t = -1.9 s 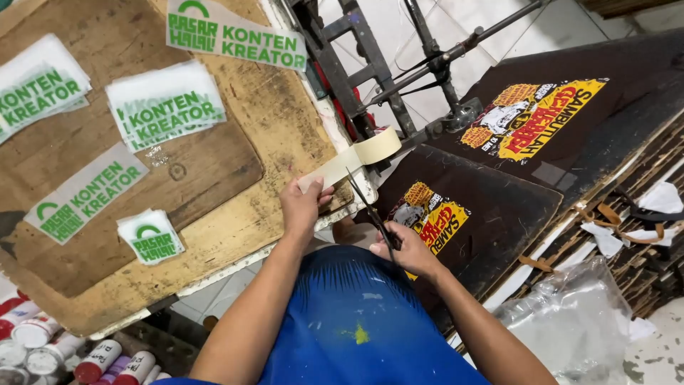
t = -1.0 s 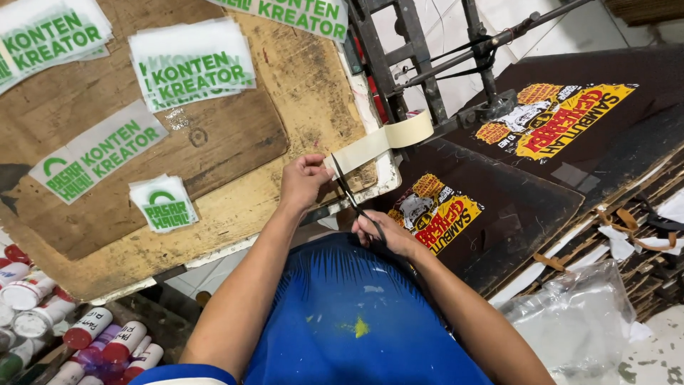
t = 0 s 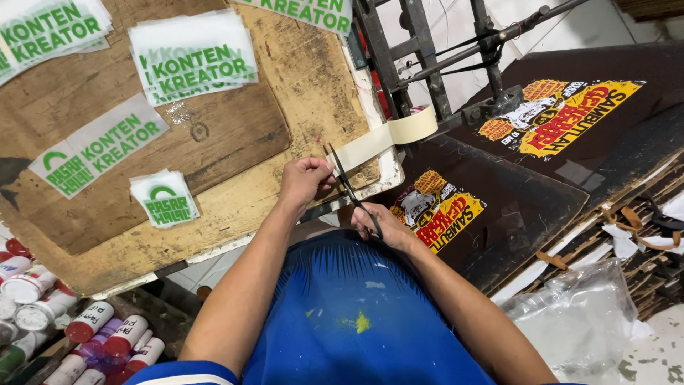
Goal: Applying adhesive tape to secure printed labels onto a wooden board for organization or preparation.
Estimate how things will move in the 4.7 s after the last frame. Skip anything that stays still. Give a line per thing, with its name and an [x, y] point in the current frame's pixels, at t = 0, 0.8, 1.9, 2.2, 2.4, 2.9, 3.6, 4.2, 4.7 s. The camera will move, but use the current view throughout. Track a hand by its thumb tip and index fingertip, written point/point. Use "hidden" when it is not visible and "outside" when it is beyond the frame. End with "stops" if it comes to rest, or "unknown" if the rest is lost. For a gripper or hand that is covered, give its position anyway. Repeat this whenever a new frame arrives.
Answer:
black scissors: [352, 194] [348, 206] [130, 203] stops
Konten Kreator text label: [122, 136] [122, 136] [122, 136] [122, 136] [122, 136] [108, 134] stops
small strip of masking tape: hidden [314, 178] [102, 234] [119, 204] hidden hidden hidden [59, 176] hidden
left hand: [332, 165]/[329, 166] [316, 180]/[314, 178] [78, 245]/[98, 234] [63, 229]/[73, 211] [50, 207]/[40, 195] [50, 201]/[40, 186] [55, 200]/[37, 184] [41, 200]/[41, 185] [30, 201]/[28, 185]
right hand: [354, 208]/[355, 225] [341, 225]/[356, 229] [115, 223]/[113, 221] [120, 199]/[118, 197] [74, 196]/[77, 187] [47, 194]/[70, 183] [64, 188]/[83, 179] [48, 169]/[62, 160] [18, 170]/[38, 159]

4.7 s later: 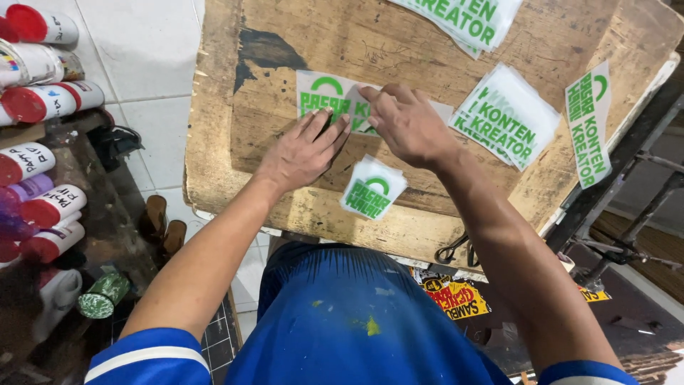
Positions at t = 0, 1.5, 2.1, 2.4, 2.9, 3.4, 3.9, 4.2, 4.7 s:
small Pasar Halal logo label: [324, 99] [323, 98] [324, 98] [325, 97] [325, 97] [324, 98] [324, 98] [322, 98] [318, 112]
small strip of masking tape: hidden [354, 114] [351, 115] [351, 114] [349, 113] [351, 108] [350, 110] outside outside
left hand: [337, 143]/[349, 128] [329, 144]/[345, 125] [324, 145]/[343, 126] [325, 148]/[340, 133] [325, 145]/[336, 136] [325, 144]/[343, 128] [324, 147]/[343, 130] [340, 143]/[348, 131] [306, 106]/[293, 69]
right hand: [368, 118]/[376, 114] [365, 106]/[371, 107] [352, 103]/[365, 106] [351, 102]/[366, 105] [344, 106]/[365, 102] [343, 109]/[362, 97] [344, 86]/[374, 58] [373, 92]/[377, 74] [389, 141]/[407, 98]

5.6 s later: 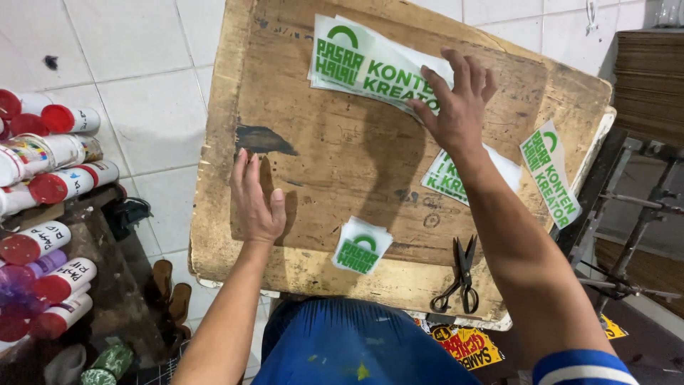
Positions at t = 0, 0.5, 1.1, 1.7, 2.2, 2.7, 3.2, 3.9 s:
small Pasar Halal logo label: [340, 55] [350, 67] [350, 67] [350, 67] [350, 67] [350, 67] [350, 67] hidden
Konten Kreator text label: [407, 79] [420, 95] stops
small Pasar Halal logo label: [361, 248] [361, 248] [373, 255] [373, 255] [324, 191] [320, 181] stops
Konten Kreator text label: [470, 175] [470, 175] [486, 178] [489, 193] [414, 202] [389, 182] stops
left hand: [277, 190]/[256, 156] [298, 190]/[282, 163] [360, 263]/[360, 239] [366, 266]/[370, 252] [324, 202]/[318, 181] [331, 222]/[336, 194] stops
right hand: [406, 100]/[424, 69] [473, 155]/[487, 136] [456, 192]/[473, 169] [480, 207]/[488, 195] [391, 213]/[401, 189] [361, 222]/[363, 191] [356, 228]/[360, 195] [355, 227]/[359, 196]

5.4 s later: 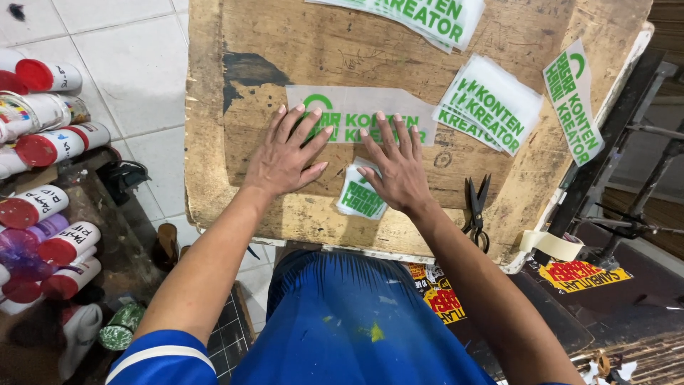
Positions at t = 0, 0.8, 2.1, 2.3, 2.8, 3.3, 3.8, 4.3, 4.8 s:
black scissors: [477, 215] [477, 215] [477, 215] [477, 215] [477, 215] [477, 215] [480, 223] [510, 249] [546, 309]
left hand: [328, 162]/[332, 128] [327, 163]/[332, 130] [327, 165]/[332, 130] [327, 165]/[332, 130] [327, 165]/[331, 131] [335, 152]/[329, 122] [382, 224]/[384, 206] [528, 224]/[528, 222] [552, 264]/[546, 246]

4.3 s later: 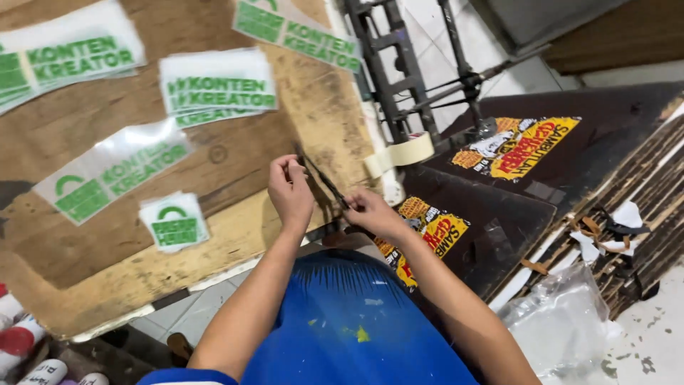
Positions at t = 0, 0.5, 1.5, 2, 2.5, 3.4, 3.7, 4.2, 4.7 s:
black scissors: [331, 189] [435, 217] [374, 208] [371, 204] [368, 205] [298, 191] [271, 200] stops
small strip of masking tape: hidden hidden hidden hidden hidden [244, 223] [171, 251] [121, 225] hidden
left hand: [290, 163]/[294, 160] [380, 176]/[368, 163] [353, 179]/[351, 182] [352, 179]/[350, 182] [351, 180]/[349, 183] [235, 238]/[242, 226] [157, 264]/[172, 250] [86, 256]/[92, 233] [66, 224]/[53, 209]
right hand: [346, 214]/[350, 207] [428, 247]/[439, 240] [378, 224]/[380, 239] [378, 218]/[381, 233] [374, 223]/[383, 234] [305, 225]/[313, 202] [170, 244]/[162, 229] [124, 222]/[127, 222] [103, 208]/[114, 194]

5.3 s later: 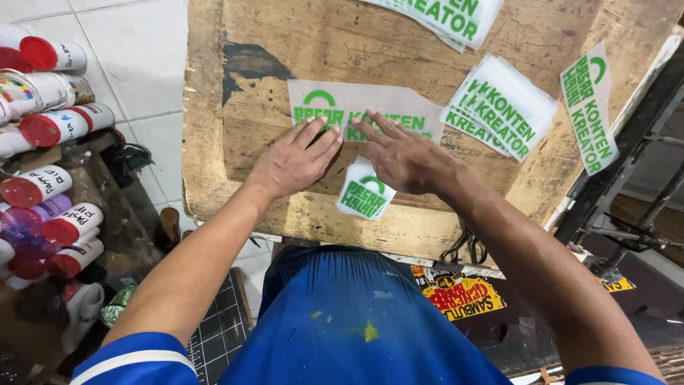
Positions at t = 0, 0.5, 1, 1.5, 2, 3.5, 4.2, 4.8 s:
right hand: [373, 167]/[381, 159] [373, 166]/[379, 156] [373, 160]/[377, 153] [366, 144]/[366, 132] [364, 137]/[366, 131] [346, 104]/[356, 114] [345, 105]/[355, 115] [340, 115]/[355, 91]

